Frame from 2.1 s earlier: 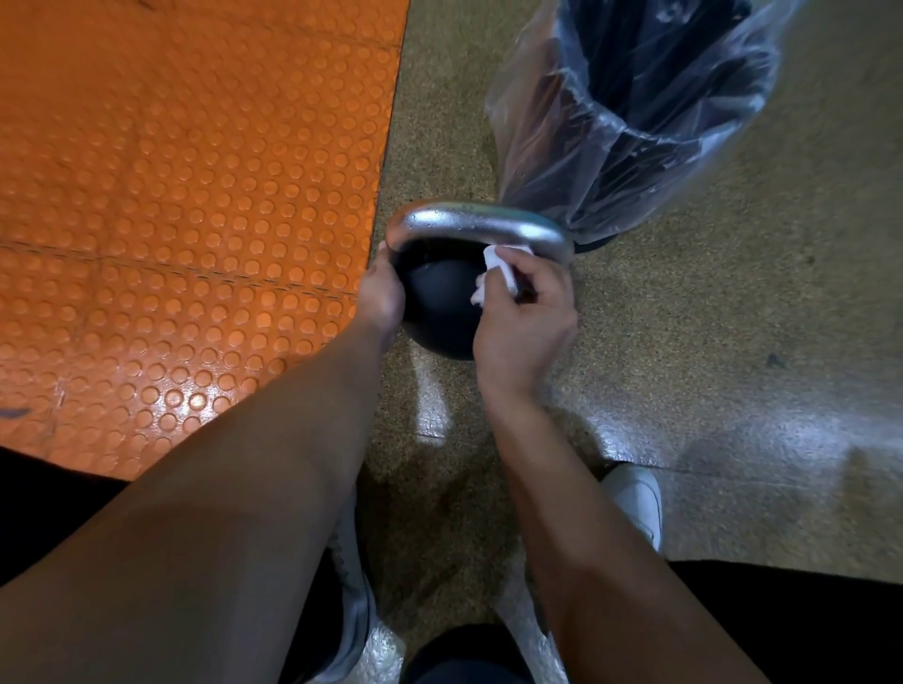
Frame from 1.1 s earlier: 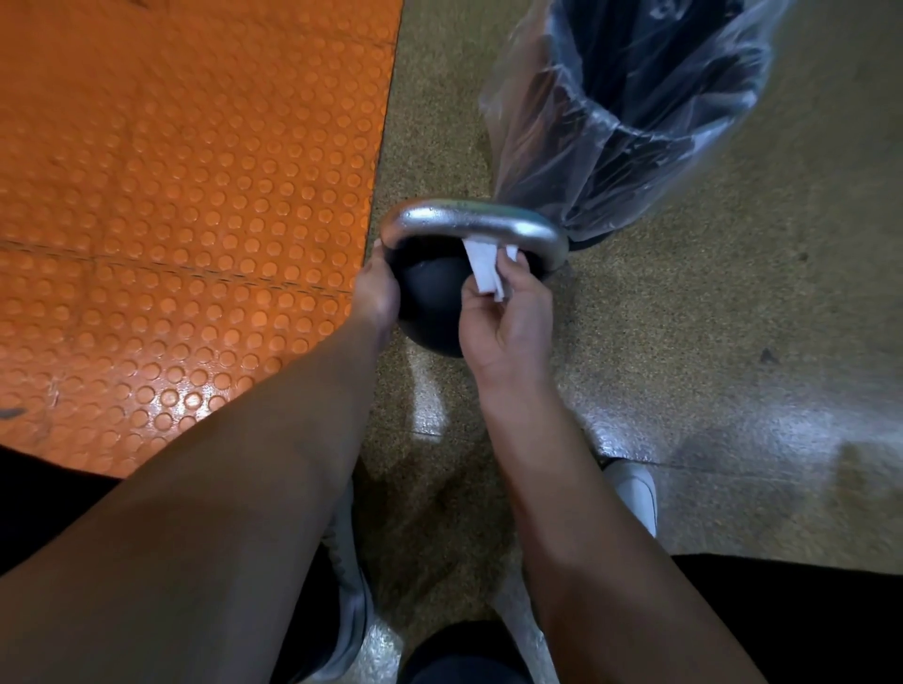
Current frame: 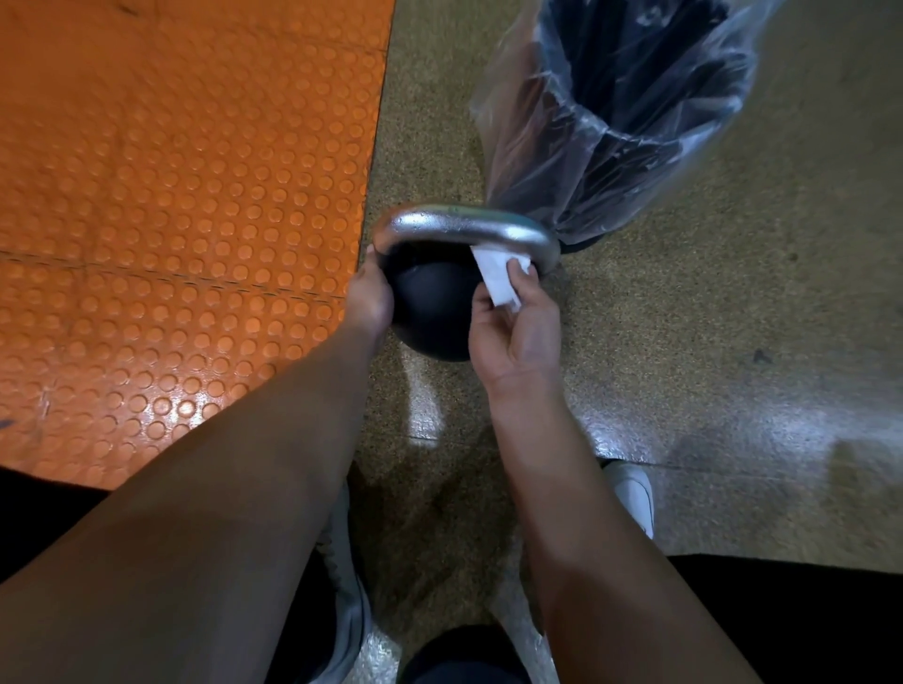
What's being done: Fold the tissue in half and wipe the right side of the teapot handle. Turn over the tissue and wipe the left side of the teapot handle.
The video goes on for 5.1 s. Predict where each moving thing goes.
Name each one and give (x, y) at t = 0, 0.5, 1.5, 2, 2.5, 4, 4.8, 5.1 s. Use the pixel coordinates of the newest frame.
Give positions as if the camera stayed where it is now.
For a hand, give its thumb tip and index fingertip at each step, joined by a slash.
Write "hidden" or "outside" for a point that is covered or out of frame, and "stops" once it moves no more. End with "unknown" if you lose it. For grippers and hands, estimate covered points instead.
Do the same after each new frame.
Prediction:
white tissue: (498, 274) (485, 271) (547, 212) (592, 2) outside (567, 26) (355, 219) (373, 258)
left hand: (373, 246)/(391, 262) (373, 244)/(393, 262) (404, 64)/(418, 80) outside outside (562, 55)/outside (348, 214)/(359, 223) (376, 252)/(394, 240)
right hand: (496, 263)/(508, 251) (484, 262)/(495, 251) (556, 211)/(578, 197) (629, 29)/outside outside (589, 75)/(611, 24) (572, 212)/(538, 241) (575, 248)/(536, 258)

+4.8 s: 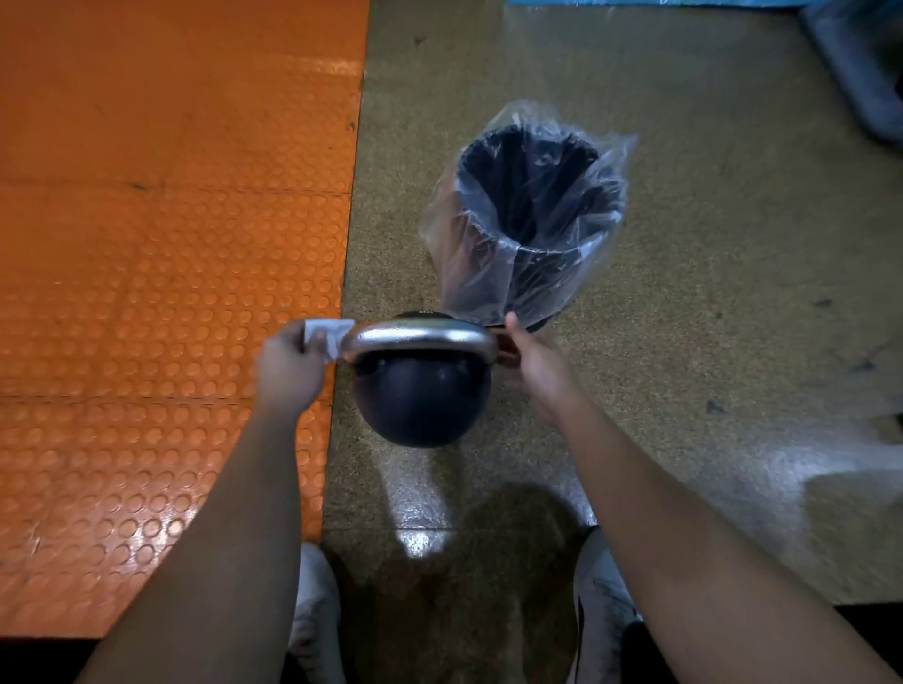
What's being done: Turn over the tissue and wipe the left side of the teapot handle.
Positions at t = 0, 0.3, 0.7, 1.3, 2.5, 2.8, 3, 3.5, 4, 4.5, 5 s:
white tissue: (327, 336) (345, 365) (341, 356) (341, 368) (340, 361) (339, 362) (336, 356) (344, 370) (348, 369) (356, 379) (360, 379)
left hand: (321, 332)/(332, 338) (348, 360)/(362, 349) (344, 364)/(362, 355) (342, 368)/(361, 360) (340, 363)/(356, 351) (340, 364)/(354, 352) (338, 360)/(350, 342) (341, 373)/(355, 357) (343, 383)/(339, 362) (350, 389)/(338, 369) (361, 394)/(344, 371)
right hand: (503, 312)/(482, 336) (514, 338)/(487, 348) (514, 332)/(484, 342) (525, 333)/(488, 347) (525, 330)/(488, 348) (527, 328)/(488, 346) (527, 326)/(490, 348) (527, 333)/(489, 350) stops

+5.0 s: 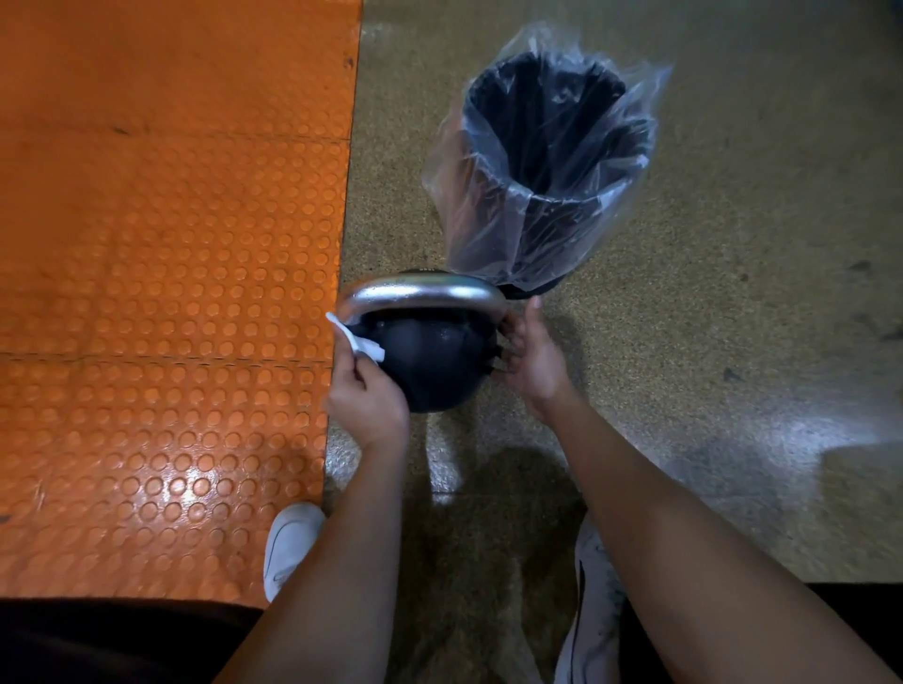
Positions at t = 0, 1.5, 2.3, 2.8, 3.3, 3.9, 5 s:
white tissue: (357, 340) (362, 338) (378, 329) (377, 329) (391, 323) (376, 335) (335, 296)
left hand: (357, 356)/(340, 332) (365, 353)/(342, 326) (371, 328)/(366, 332) (373, 331)/(362, 338) (377, 309)/(333, 328) (369, 334)/(344, 337) (327, 292)/(349, 279)

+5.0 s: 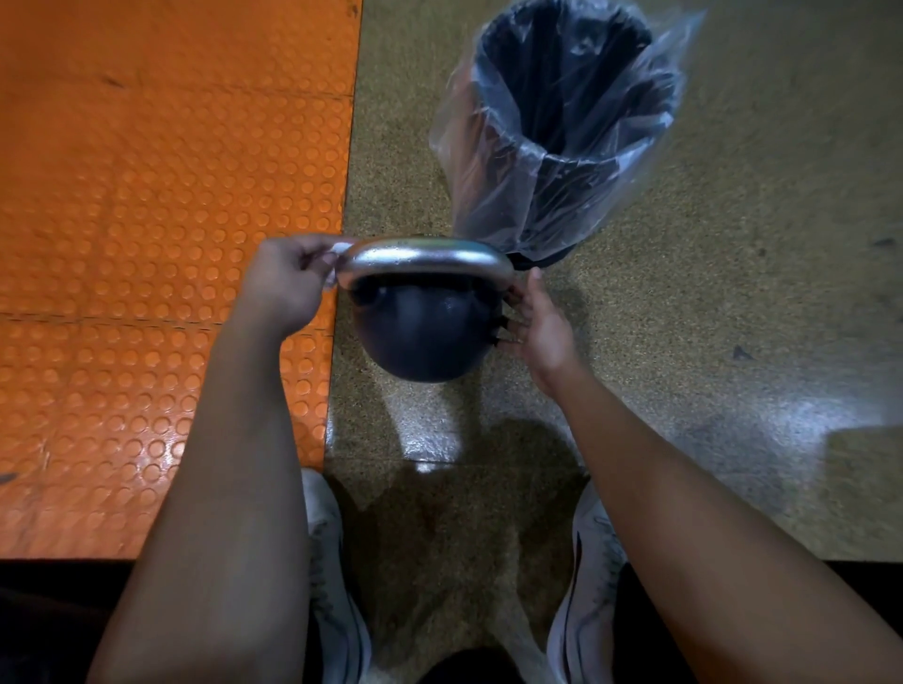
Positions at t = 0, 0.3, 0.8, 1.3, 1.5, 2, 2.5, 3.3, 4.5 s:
white tissue: (336, 260) (337, 263) (339, 296) (339, 255) (339, 285) (338, 284) (336, 284) (335, 266) (338, 290)
left hand: (328, 255)/(351, 243) (326, 270)/(346, 253) (323, 283)/(348, 271) (323, 269)/(352, 252) (324, 289)/(355, 273) (319, 285)/(348, 251) (324, 284)/(341, 261) (328, 291)/(333, 251) (337, 316)/(329, 281)

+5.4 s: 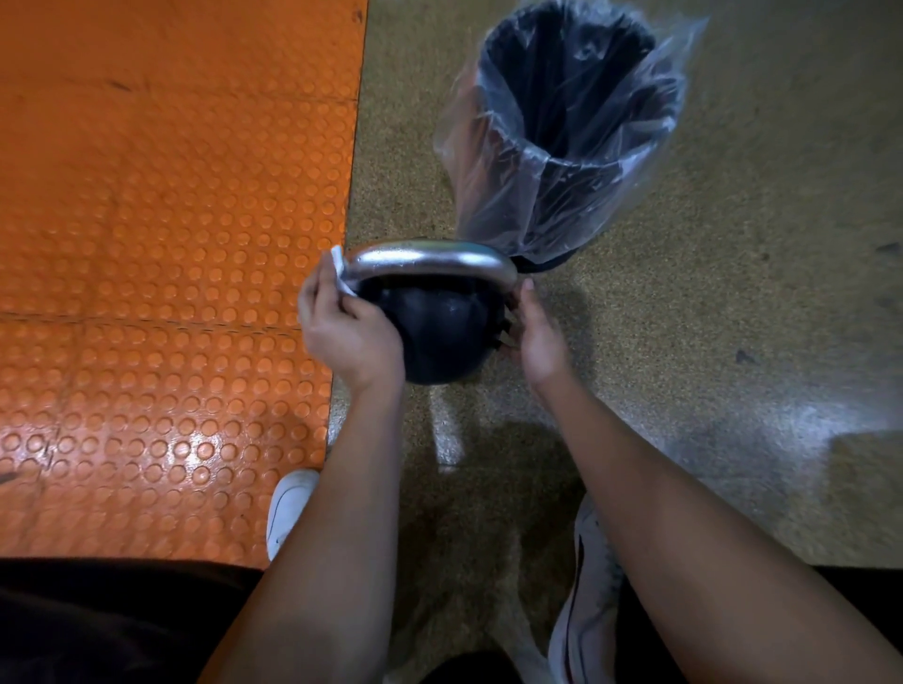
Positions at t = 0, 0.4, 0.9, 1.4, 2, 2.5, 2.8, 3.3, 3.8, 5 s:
white tissue: (341, 272) (344, 274) (353, 298) (346, 277) (361, 298) (364, 293) (362, 296) (382, 292) (374, 291) (376, 298)
left hand: (339, 298)/(328, 255) (347, 303)/(329, 258) (357, 324)/(336, 284) (350, 305)/(329, 262) (359, 312)/(335, 282) (363, 291)/(342, 290) (365, 304)/(358, 302) (378, 306)/(379, 294) (372, 304)/(372, 291) (393, 294)/(385, 280)

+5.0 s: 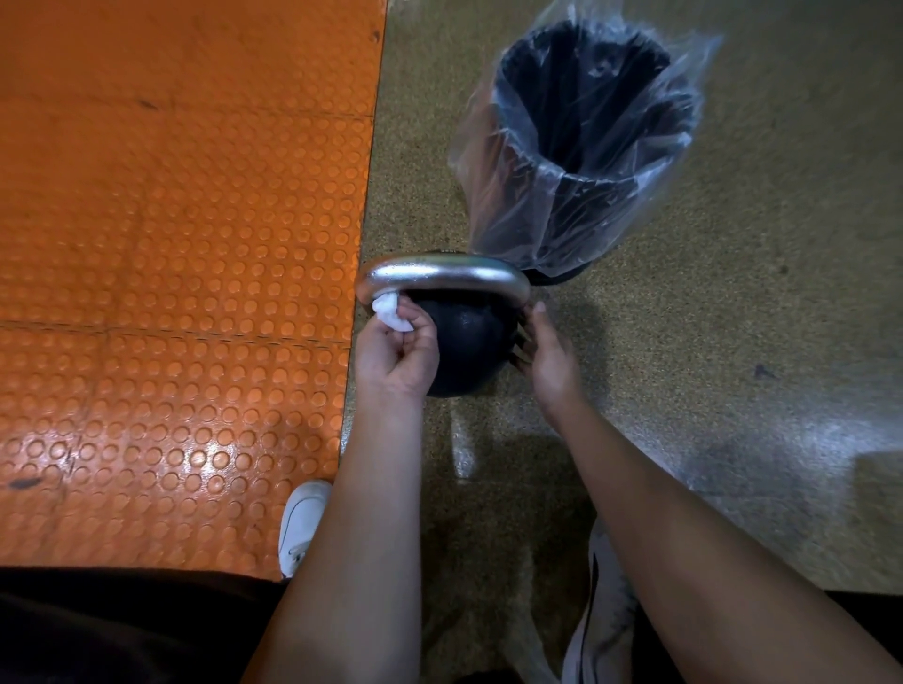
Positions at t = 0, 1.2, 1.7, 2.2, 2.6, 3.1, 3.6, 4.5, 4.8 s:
white tissue: (391, 312) (377, 316) (383, 313) (313, 212) (368, 256) (369, 251) (365, 262) (381, 250) (386, 249)
left hand: (407, 308)/(400, 294) (410, 328)/(406, 309) (400, 313)/(405, 300) (317, 204)/(317, 206) (357, 260)/(391, 264) (350, 243)/(389, 238) (355, 269)/(394, 263) (354, 255)/(401, 243) (359, 258)/(403, 246)

